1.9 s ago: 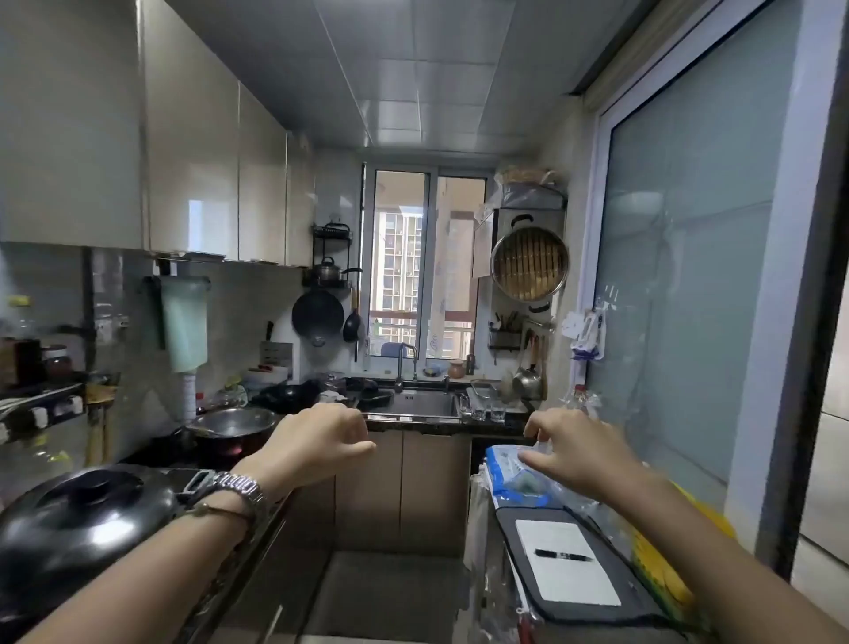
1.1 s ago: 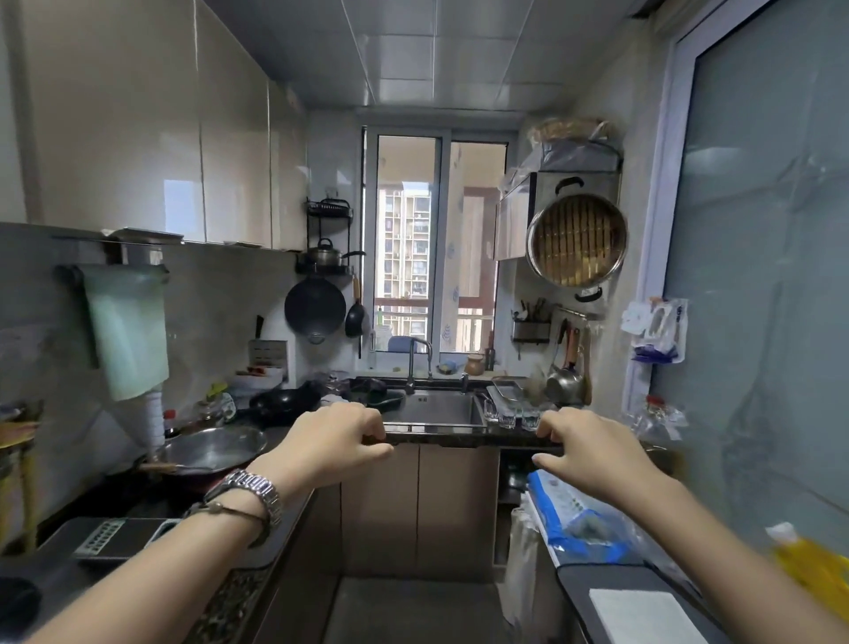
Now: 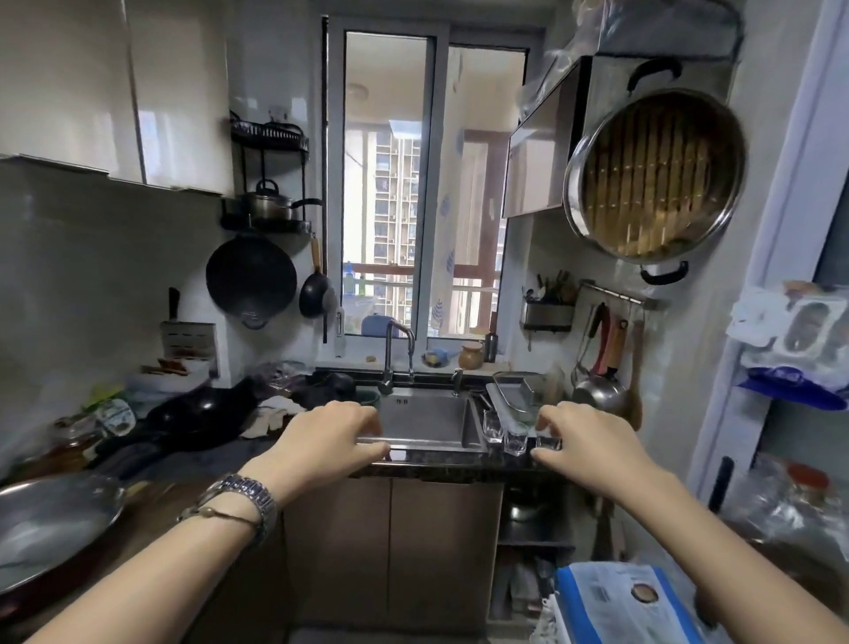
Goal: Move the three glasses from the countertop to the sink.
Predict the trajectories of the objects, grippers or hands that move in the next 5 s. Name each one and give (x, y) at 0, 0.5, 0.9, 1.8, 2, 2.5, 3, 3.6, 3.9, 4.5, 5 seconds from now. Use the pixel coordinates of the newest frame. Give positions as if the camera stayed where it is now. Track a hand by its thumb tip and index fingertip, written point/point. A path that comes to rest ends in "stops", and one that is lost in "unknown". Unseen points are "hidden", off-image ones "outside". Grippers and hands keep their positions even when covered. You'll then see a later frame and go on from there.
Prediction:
clear drinking glass: (494, 428) (494, 428) (494, 428) (494, 428) (494, 428) (494, 428) (497, 427) (495, 421) (480, 409) (412, 405) (365, 425)
clear drinking glass: (516, 440) (516, 440) (516, 440) (516, 440) (516, 440) (516, 440) (516, 437) (517, 438) (506, 420) (444, 411) (398, 426)
left hand: (393, 439)/(384, 427) (397, 356)/(393, 352) (433, 351)/(431, 347) (479, 364)/(482, 362) (482, 371)/(485, 370) (497, 404)/(503, 395) (497, 423)/(504, 409) (496, 419)/(500, 406) (482, 408)/(482, 394) (418, 405)/(414, 392) (371, 426)/(366, 414)
right hand: (526, 441)/(533, 419) (478, 368)/(489, 360) (491, 362)/(500, 356) (520, 370)/(529, 370) (517, 383)/(527, 384) (505, 412)/(527, 406) (500, 424)/(523, 414) (502, 428)/(521, 421) (493, 414)/(509, 405) (433, 409)/(444, 398) (389, 426)/(399, 414)

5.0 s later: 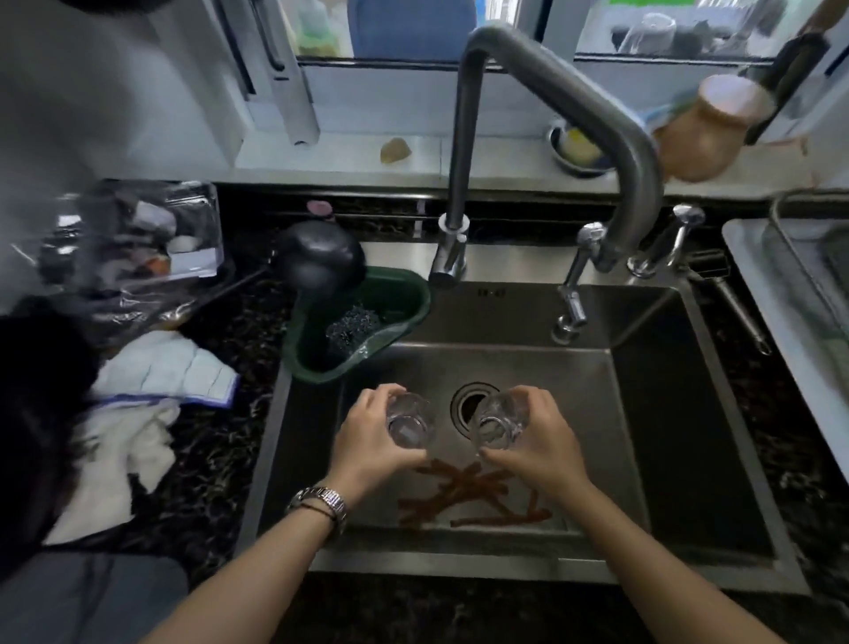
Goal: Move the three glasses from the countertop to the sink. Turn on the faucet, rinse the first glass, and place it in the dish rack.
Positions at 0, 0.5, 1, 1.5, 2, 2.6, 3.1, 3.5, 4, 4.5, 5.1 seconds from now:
clear drinking glass: (409, 421) (402, 424) (393, 423) (396, 429) (398, 426) (392, 420) stops
clear drinking glass: (500, 421) (466, 423) (449, 425) (443, 426) stops
left hand: (429, 451)/(407, 392) (410, 450)/(397, 400) (404, 445)/(391, 401) (403, 446)/(388, 402) (409, 446)/(389, 395) (442, 434)/(439, 406) (696, 532)/(703, 485) outside outside outside outside
right hand: (481, 449)/(504, 391) (444, 445)/(465, 398) (429, 444)/(453, 399) (422, 444)/(446, 397) (431, 435)/(454, 396) (557, 448)/(573, 428) outside outside outside outside outside

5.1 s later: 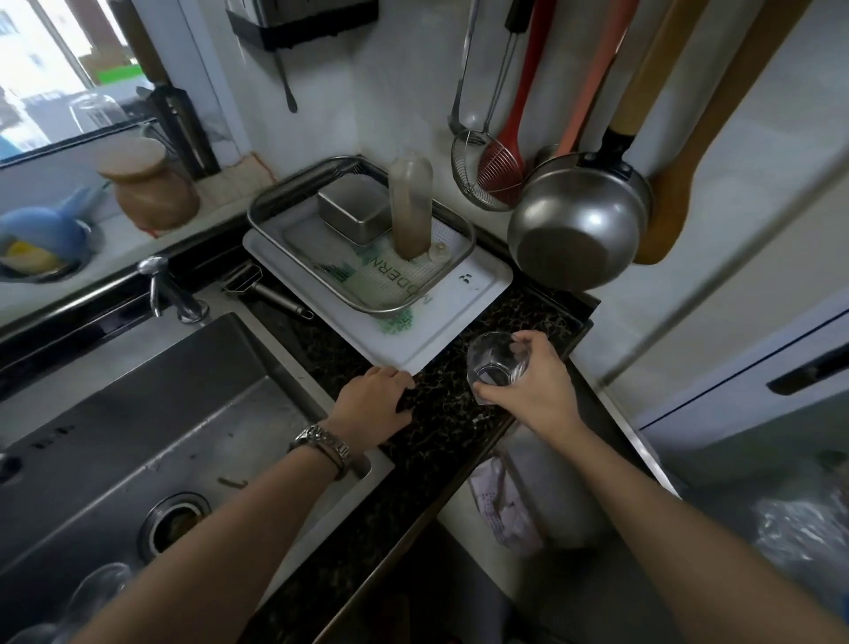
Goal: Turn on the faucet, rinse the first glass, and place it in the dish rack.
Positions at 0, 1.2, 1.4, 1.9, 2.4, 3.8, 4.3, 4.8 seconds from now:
clear drinking glass: (496, 367) (190, 491) (150, 502) (149, 507) (167, 486) (189, 482) (195, 481) (186, 481)
left hand: (413, 404)/(414, 377) outside/(20, 634) outside outside outside outside outside outside
right hand: (473, 385)/(512, 335) (106, 605)/(136, 483) (40, 612)/(79, 493) (37, 603)/(61, 508) (57, 567)/(91, 475) (84, 561)/(119, 467) (97, 556)/(126, 467) (90, 562)/(113, 470)

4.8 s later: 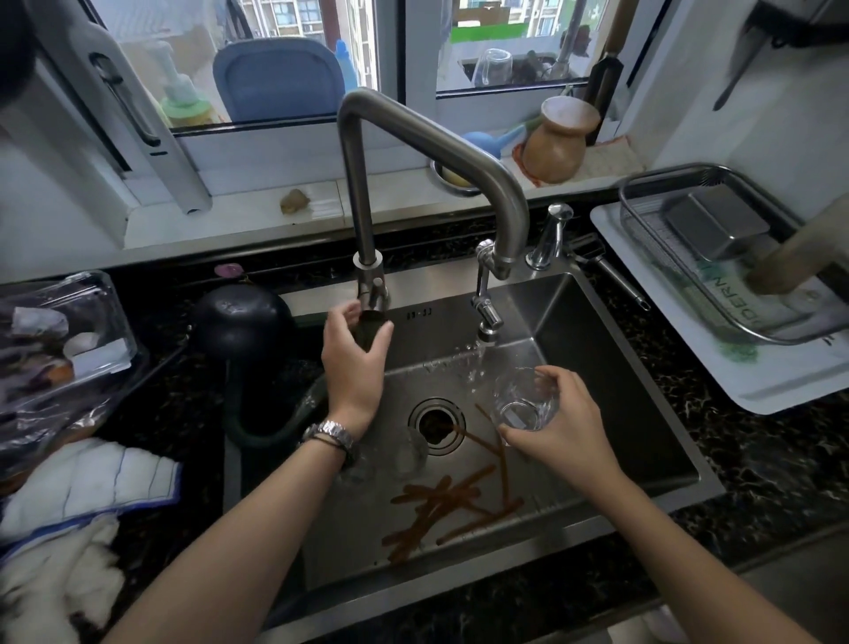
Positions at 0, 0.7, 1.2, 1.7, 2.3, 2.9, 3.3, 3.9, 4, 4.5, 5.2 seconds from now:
clear drinking glass: (525, 401) (557, 413) (552, 412) (506, 393) (495, 379) (500, 377) (496, 376) stops
left hand: (390, 326)/(361, 303) (518, 420)/(518, 416) (517, 422)/(516, 421) (537, 390)/(474, 378) (504, 382)/(465, 352) (511, 375)/(465, 356) (506, 389)/(466, 353) (510, 376)/(464, 356) (507, 378)/(461, 357) (494, 390)/(466, 343) (498, 383)/(460, 358)
right hand: (501, 431)/(530, 370) (540, 455)/(548, 372) (551, 456)/(548, 389) (495, 425)/(510, 374) (499, 419)/(489, 355) (489, 404)/(504, 368) (493, 411)/(493, 352) (488, 403)/(495, 358) (485, 407)/(495, 362) (496, 415)/(483, 356) (489, 410)/(500, 365)

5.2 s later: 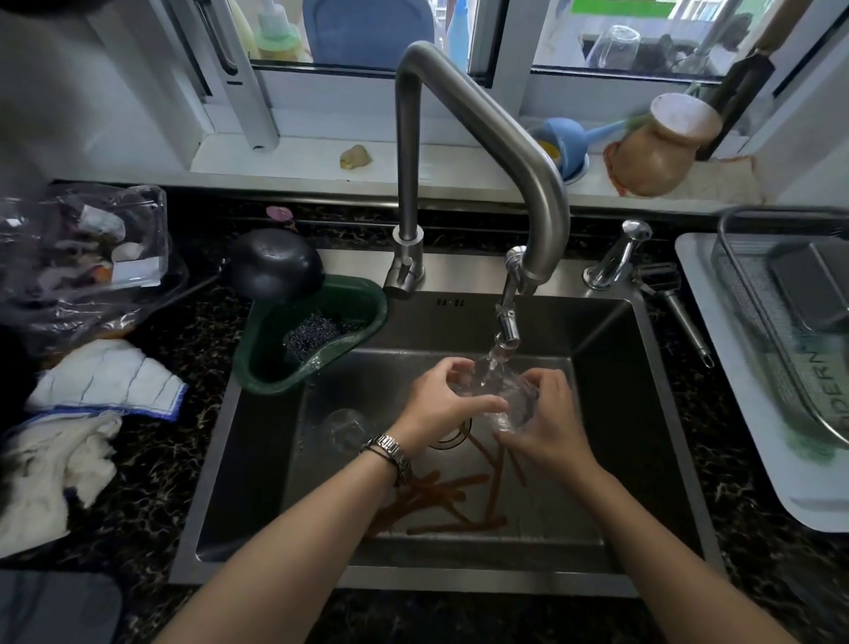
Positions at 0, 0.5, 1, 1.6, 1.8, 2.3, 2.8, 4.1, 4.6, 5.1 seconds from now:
clear drinking glass: (503, 396) (503, 406) (525, 419) (495, 393) (499, 392) (490, 395) (488, 393) (487, 395) (484, 404) (566, 436)
left hand: (504, 402)/(474, 362) (491, 421)/(472, 375) (464, 450)/(452, 398) (486, 396)/(469, 356) (484, 404)/(475, 359) (477, 421)/(471, 358) (474, 404)/(471, 361) (475, 426)/(466, 368) (477, 436)/(466, 372) (468, 469)/(467, 424)
right hand: (489, 424)/(515, 381) (503, 443)/(510, 392) (521, 441)/(525, 389) (496, 424)/(511, 369) (493, 425)/(508, 368) (497, 417)/(501, 372) (494, 425)/(503, 369) (501, 399)/(504, 363) (503, 404)/(505, 376) (545, 442)/(572, 393)

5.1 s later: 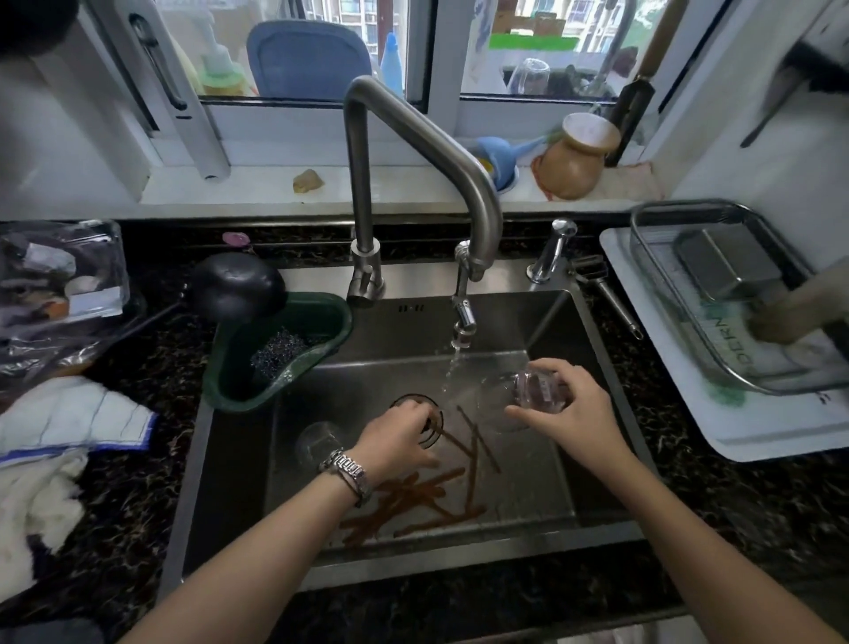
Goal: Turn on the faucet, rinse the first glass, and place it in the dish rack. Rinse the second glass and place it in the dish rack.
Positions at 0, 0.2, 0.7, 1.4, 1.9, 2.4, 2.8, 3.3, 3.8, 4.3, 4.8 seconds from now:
clear drinking glass: (523, 397) (546, 398) (580, 424) (657, 375) (777, 270) (731, 283) (726, 284) (720, 286) (720, 286) (720, 286) hidden
left hand: (444, 454)/(439, 414) (454, 448)/(452, 412) (492, 450)/(499, 417) (575, 410)/(570, 367) (623, 344)/(617, 313) (620, 336)/(611, 306) (617, 339)/(607, 310) (606, 349)/(591, 324) (508, 440)/(497, 413) (391, 471)/(380, 444) (384, 456)/(375, 407)
right hand: (509, 415)/(526, 369) (523, 421)/(541, 373) (558, 441)/(582, 396) (638, 388)/(649, 339) (749, 281)/(772, 243) (705, 301)/(719, 268) (704, 302)/(714, 269) (692, 288)/(694, 253) (566, 387)/(557, 353) (486, 438)/(477, 402) (457, 459)/(461, 431)

